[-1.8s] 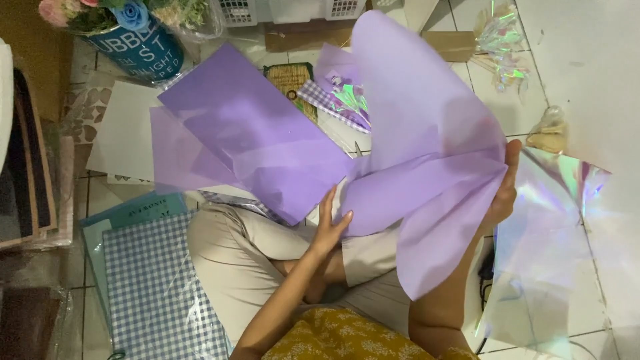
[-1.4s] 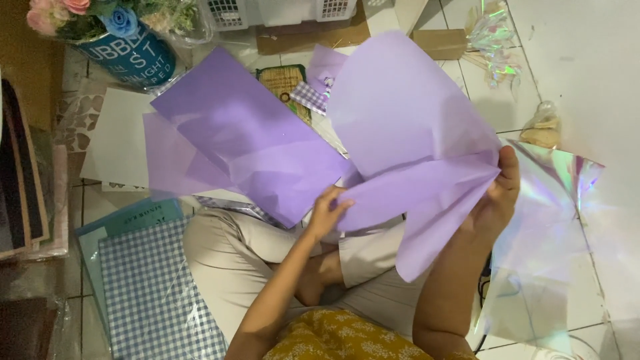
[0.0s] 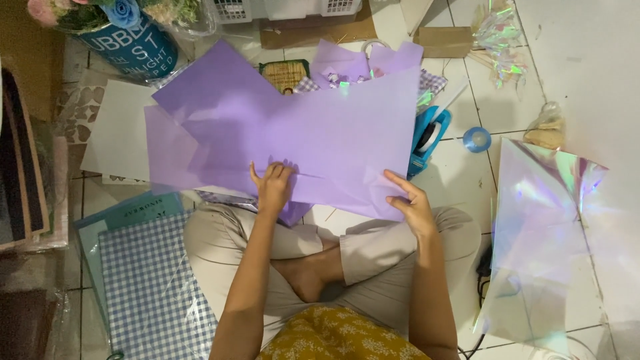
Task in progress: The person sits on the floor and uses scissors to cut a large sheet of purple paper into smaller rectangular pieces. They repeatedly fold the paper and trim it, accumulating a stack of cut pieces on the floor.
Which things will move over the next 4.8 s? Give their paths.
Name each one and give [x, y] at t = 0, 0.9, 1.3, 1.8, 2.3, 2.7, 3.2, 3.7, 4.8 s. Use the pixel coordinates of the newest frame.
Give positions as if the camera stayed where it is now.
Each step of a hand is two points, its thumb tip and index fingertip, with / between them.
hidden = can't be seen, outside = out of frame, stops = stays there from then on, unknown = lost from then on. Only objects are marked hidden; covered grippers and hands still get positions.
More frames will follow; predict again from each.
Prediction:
large light purple paper sheet: [325, 150] [277, 146] [300, 166] [287, 154] [277, 138] [282, 142] [328, 175] [325, 143] [295, 150]
left hand: [285, 177]/[294, 173] [252, 161]/[236, 153] [274, 187]/[281, 195] [267, 181]/[247, 178] [265, 178]/[243, 154] [254, 196]/[246, 172] [290, 167]/[286, 164] [300, 182]/[306, 176] [252, 159]/[269, 156]
right hand: [386, 198]/[388, 171] [341, 203]/[333, 197] [365, 165]/[362, 157] [360, 195]/[363, 190] [354, 192]/[344, 184] [356, 192]/[353, 183] [409, 170]/[389, 159] [340, 201]/[347, 173] [349, 205]/[350, 202]

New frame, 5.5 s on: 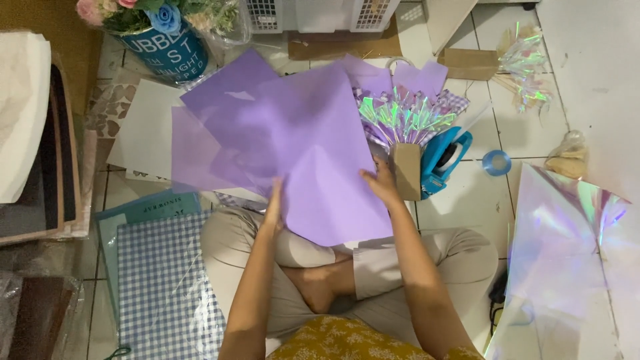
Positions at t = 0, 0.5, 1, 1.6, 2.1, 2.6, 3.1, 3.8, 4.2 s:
large light purple paper sheet: [322, 157] [307, 152] [292, 130] [290, 127] [288, 124] stops
black-handled scissors: [377, 172] [377, 172] [377, 172] [377, 172] [377, 172] [377, 172] [378, 173] [360, 178] [364, 208]
left hand: [274, 169]/[280, 178] [273, 174]/[243, 158] [275, 176]/[253, 157] [274, 187]/[253, 167] [332, 216]/[324, 179] [319, 200]/[321, 178] stops
right hand: [361, 173]/[372, 159] [359, 174]/[362, 167] [356, 195]/[357, 195] [350, 189]/[353, 188] [344, 189]/[345, 190] [340, 189]/[343, 189] [369, 206]/[376, 195] [354, 199]/[363, 194] [348, 234]/[347, 243]

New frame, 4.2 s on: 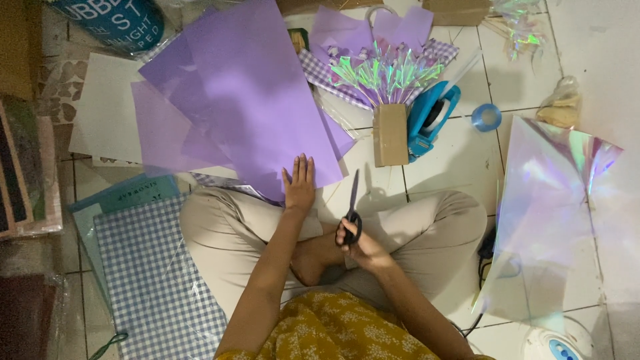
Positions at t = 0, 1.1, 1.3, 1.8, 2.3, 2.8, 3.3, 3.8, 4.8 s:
black-handled scissors: [352, 208] [348, 193] [349, 190] [350, 185] [351, 182] [347, 185] [347, 183] [344, 176] [340, 174]
left hand: [307, 182]/[311, 159] [304, 182]/[313, 158] [305, 181]/[313, 158] [303, 181]/[312, 157] [306, 184]/[312, 164] [315, 175]/[311, 157] [302, 169]/[307, 151] [303, 169]/[308, 149] [304, 163]/[315, 137]
right hand: [341, 218]/[340, 227] [351, 197]/[332, 218] [353, 198]/[335, 219] [354, 195]/[338, 217] [352, 191]/[338, 213] [348, 191]/[337, 212] [346, 194]/[336, 215] [341, 196]/[331, 217] [343, 195]/[328, 215]

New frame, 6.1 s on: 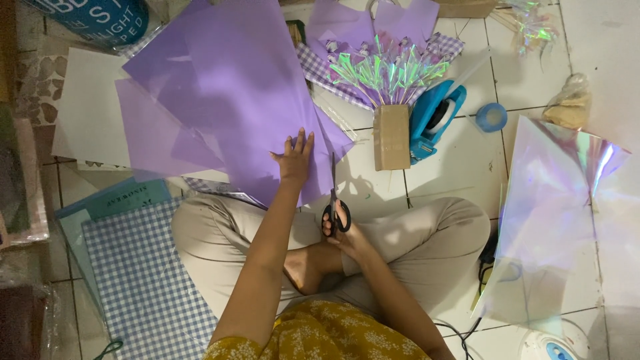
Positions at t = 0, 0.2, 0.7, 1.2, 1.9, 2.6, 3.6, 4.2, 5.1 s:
black-handled scissors: [334, 195] [336, 194] [335, 191] [334, 190] [336, 186] [334, 178] [332, 171] [332, 167] [358, 154]
right hand: [336, 199]/[324, 218] [340, 199]/[327, 217] [340, 194]/[328, 213] [337, 192]/[326, 212] [333, 190]/[328, 210] [333, 182]/[330, 202] [332, 175]/[329, 194] [330, 170]/[330, 190] [328, 174]/[334, 164]

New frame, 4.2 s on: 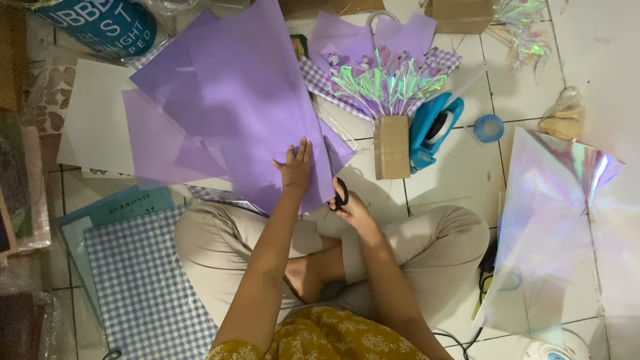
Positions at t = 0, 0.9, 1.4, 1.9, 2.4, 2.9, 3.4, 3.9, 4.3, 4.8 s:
large light purple paper sheet: [261, 108] [262, 109] [265, 114] [267, 138] [264, 148] stops
black-handled scissors: [333, 174] [358, 162] [358, 162] [358, 162] [358, 162] [358, 162] [358, 162] [358, 162] [356, 163] [357, 195]
left hand: [298, 172]/[310, 145] [297, 173]/[309, 146] [260, 155]/[233, 143] [243, 186]/[209, 162] [255, 179]/[245, 153] [310, 170]/[307, 147] [311, 168]/[303, 152] [323, 185]/[305, 156] [319, 183]/[307, 155] [316, 180]/[309, 156]
right hand: [331, 178]/[331, 197] [329, 182]/[335, 172] [336, 168]/[338, 167] [335, 188]/[337, 186] [328, 191]/[329, 188] [325, 193]/[327, 190] [328, 192]/[329, 192] [339, 188]/[338, 188] [353, 187]/[364, 178] [348, 209]/[357, 219]

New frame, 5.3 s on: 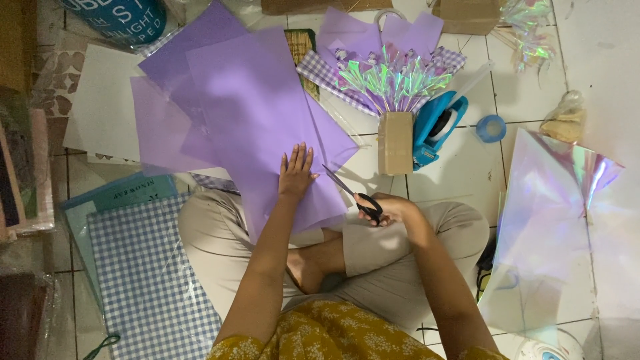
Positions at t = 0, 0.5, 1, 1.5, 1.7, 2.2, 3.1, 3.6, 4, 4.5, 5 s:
black-handled scissors: [353, 194] [335, 190] [334, 190] [332, 187] [332, 186] [330, 183] [328, 179] [328, 180] [328, 176] [328, 174] [326, 167]
left hand: [318, 175]/[312, 150] [319, 175]/[312, 149] [312, 171]/[313, 150] [312, 171]/[312, 150] [313, 171]/[312, 150] [312, 171]/[312, 150] [313, 172]/[309, 149] [304, 163]/[308, 152] [299, 163]/[307, 146] stops
right hand: [351, 196]/[361, 219] [335, 188]/[331, 214] [335, 190]/[330, 212] [335, 188]/[330, 210] [334, 187]/[328, 209] [332, 183]/[326, 204] [330, 179]/[326, 200] [329, 183]/[326, 204] [329, 179]/[326, 199] [330, 175]/[326, 195] [327, 170]/[323, 189]

